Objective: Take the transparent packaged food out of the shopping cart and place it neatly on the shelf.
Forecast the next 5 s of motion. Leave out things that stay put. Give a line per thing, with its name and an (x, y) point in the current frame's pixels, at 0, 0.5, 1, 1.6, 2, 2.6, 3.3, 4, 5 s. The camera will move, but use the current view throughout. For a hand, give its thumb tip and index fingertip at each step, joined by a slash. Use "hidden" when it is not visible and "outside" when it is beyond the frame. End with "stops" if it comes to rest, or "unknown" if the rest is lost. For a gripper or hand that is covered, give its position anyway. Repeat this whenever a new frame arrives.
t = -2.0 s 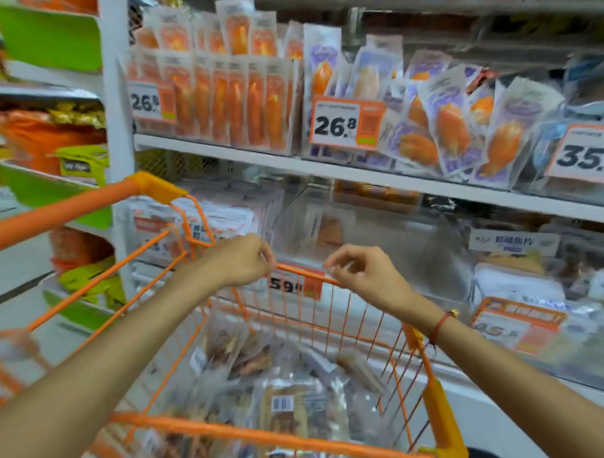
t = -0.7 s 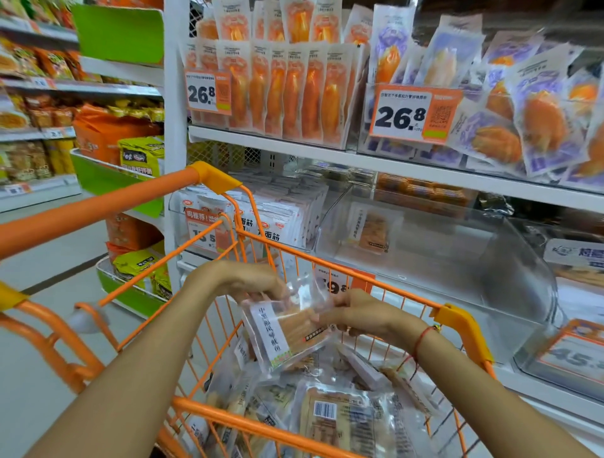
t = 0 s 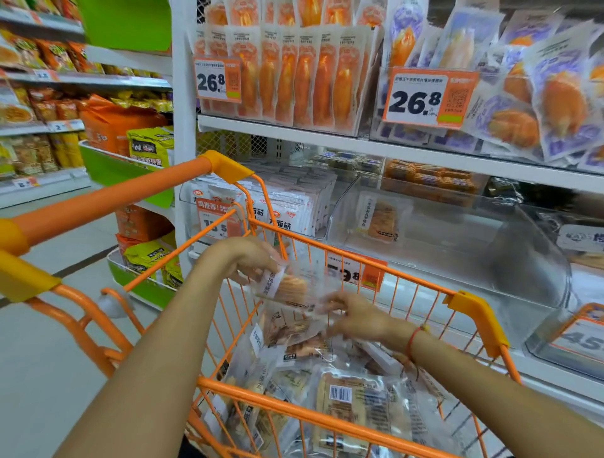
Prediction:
clear squid snack packet: (288, 286) (282, 272) (302, 280) hidden hidden hidden hidden hidden hidden
clear squid snack packet: (300, 342) (299, 345) (352, 276) (346, 255) (355, 225) (393, 211) (384, 220) (383, 221) (393, 216)
left hand: (279, 268)/(278, 263) (279, 237)/(265, 239) (297, 260)/(307, 272) (334, 197)/(324, 205) (355, 209)/(324, 200) (376, 216)/(372, 170) (371, 201)/(380, 185) (366, 236)/(370, 236) (370, 229)/(385, 220)
right hand: (325, 333)/(319, 306) (320, 333)/(313, 339) (377, 242)/(375, 261) (382, 228)/(372, 238) (371, 217)/(386, 210) (397, 211)/(407, 215) (383, 226)/(421, 216) (389, 246)/(386, 243) (407, 241)/(388, 229)

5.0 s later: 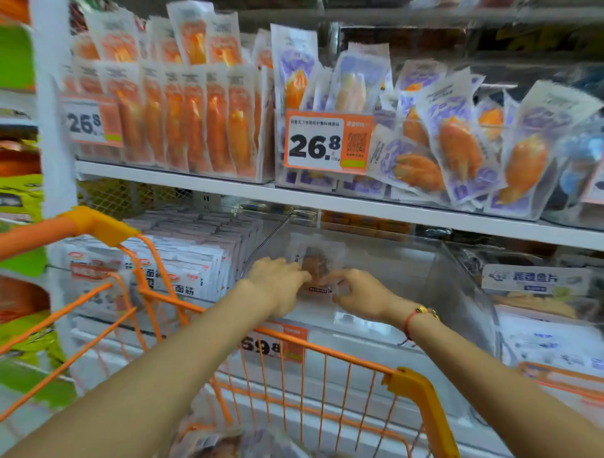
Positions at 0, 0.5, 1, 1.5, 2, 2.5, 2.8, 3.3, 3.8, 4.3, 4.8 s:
clear squid snack packet: (316, 267) (296, 279) (296, 279) (296, 279) (296, 279) (296, 279) (296, 279) (296, 279) (296, 279) hidden hidden
clear squid snack packet: hidden outside outside (196, 379) (188, 359) (196, 456) (148, 417) (155, 420) hidden hidden hidden
clear squid snack packet: hidden outside (293, 449) (247, 425) (245, 397) (233, 432) (184, 386) (191, 393) hidden hidden hidden
clear squid snack packet: hidden outside outside outside outside outside outside (151, 394) (147, 377) (203, 310) (312, 263)
left hand: (292, 285)/(311, 271) (186, 431)/(196, 429) outside/(212, 440) (181, 368)/(200, 340) (196, 297)/(204, 284) (223, 411)/(244, 380) (170, 370)/(173, 342) (161, 359)/(163, 324) (177, 302)/(198, 317) (203, 281)/(217, 263) (296, 265)/(300, 265)
right hand: (335, 294)/(315, 281) (271, 443)/(267, 416) (299, 419)/(272, 406) (254, 359)/(252, 364) (240, 324)/(246, 328) (220, 359)/(247, 334) outside (246, 341)/(236, 329) (211, 387)/(188, 357) (237, 304)/(270, 283) (324, 271)/(321, 270)

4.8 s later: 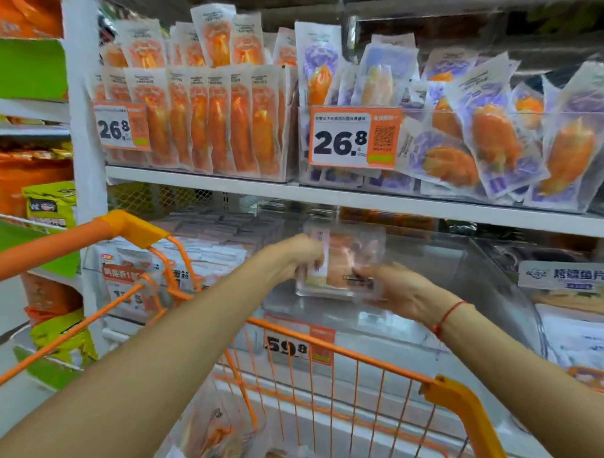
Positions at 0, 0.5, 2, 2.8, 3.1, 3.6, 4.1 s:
clear squid snack packet: (340, 262) (342, 269) (341, 274) (341, 280) (338, 291) (330, 302) (330, 302)
left hand: (321, 264)/(325, 263) (315, 277)/(309, 233) (321, 276)/(323, 269) (318, 295)/(324, 284) (307, 290)/(325, 276) (206, 399)/(222, 403) (218, 437)/(233, 440)
right hand: (349, 269)/(347, 269) (347, 281)/(357, 278) (358, 273)/(356, 278) (362, 300)/(339, 270) (380, 305)/(351, 292) (299, 416)/(281, 408) (260, 426)/(254, 427)

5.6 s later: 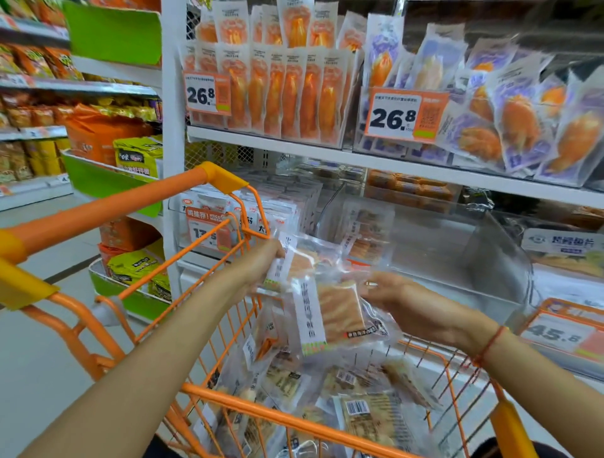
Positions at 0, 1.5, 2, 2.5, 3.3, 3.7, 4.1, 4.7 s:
clear squid snack packet: (338, 314) (296, 246) (290, 255) (311, 286) hidden hidden hidden hidden
clear squid snack packet: hidden (325, 331) (339, 267) (322, 256) (379, 219) (375, 250) (368, 254) (363, 236)
left hand: (284, 249)/(283, 256) (278, 230)/(261, 228) (282, 249)/(289, 249) (307, 233)/(300, 236) (384, 216)/(352, 204) (361, 257)/(349, 230) (348, 267)/(351, 233) (346, 248)/(363, 210)
right hand: (355, 299)/(334, 285) (346, 318)/(346, 329) (353, 254)/(347, 262) (342, 232)/(351, 222) (385, 225)/(389, 233) (373, 256)/(379, 260) (368, 264)/(377, 267) (363, 252)/(365, 251)

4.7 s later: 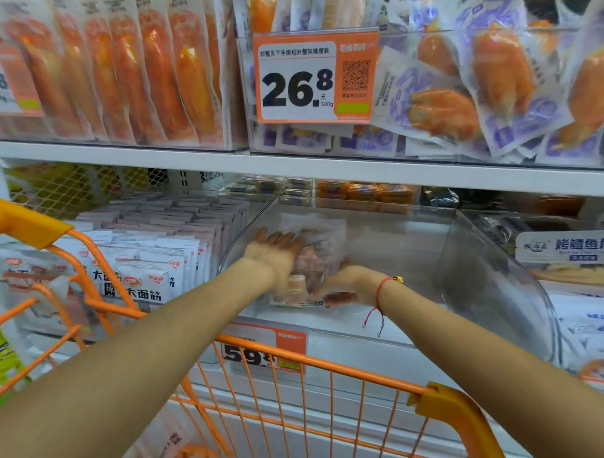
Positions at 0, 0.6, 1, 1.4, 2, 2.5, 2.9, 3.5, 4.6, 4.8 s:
clear squid snack packet: hidden hidden hidden hidden hidden hidden outside outside outside (101, 406)
clear squid snack packet: hidden hidden hidden hidden hidden outside outside outside (187, 412) outside
left hand: (285, 289)/(303, 232) (288, 290)/(303, 234) (298, 273)/(300, 221) (283, 274)/(295, 278) (279, 296)/(287, 286) (253, 309)/(277, 295) (124, 429)/(156, 415) outside/(115, 452) (124, 376)/(161, 386) (135, 346)/(174, 364)
right hand: (310, 292)/(312, 291) (309, 291)/(331, 281) (314, 288)/(332, 292) (334, 266)/(331, 264) (338, 297)/(315, 284) (332, 284)/(326, 284) outside outside (234, 437)/(225, 432) outside

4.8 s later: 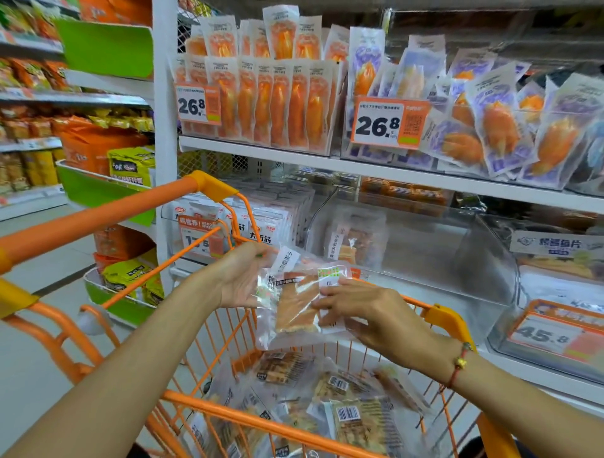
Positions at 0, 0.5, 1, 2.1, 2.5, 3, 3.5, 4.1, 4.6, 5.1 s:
clear squid snack packet: (278, 269) (281, 262) (290, 246) hidden hidden hidden hidden hidden hidden hidden
clear squid snack packet: (304, 304) (305, 285) (340, 228) (292, 230) (259, 227) (261, 216) (273, 226) (292, 255) hidden hidden
clear squid snack packet: hidden (277, 366) (277, 366) (277, 366) (271, 368) (294, 341) (316, 238) (312, 318) (320, 331) (331, 240)
left hand: (281, 253)/(296, 267) (296, 266)/(292, 264) (271, 228)/(285, 229) (275, 218)/(257, 211) (236, 219)/(213, 211) (237, 209)/(219, 194) (256, 222)/(237, 213) (269, 242)/(276, 245) (308, 287)/(326, 283) (313, 233)/(328, 226)
right hand: (334, 313)/(323, 322) (355, 256)/(333, 238) (354, 216)/(359, 215) (308, 233)/(325, 247) (254, 347)/(282, 360) (300, 338)/(298, 335) (338, 252)/(304, 237) (327, 310)/(300, 316) (332, 302)/(310, 319) (344, 249)/(338, 243)

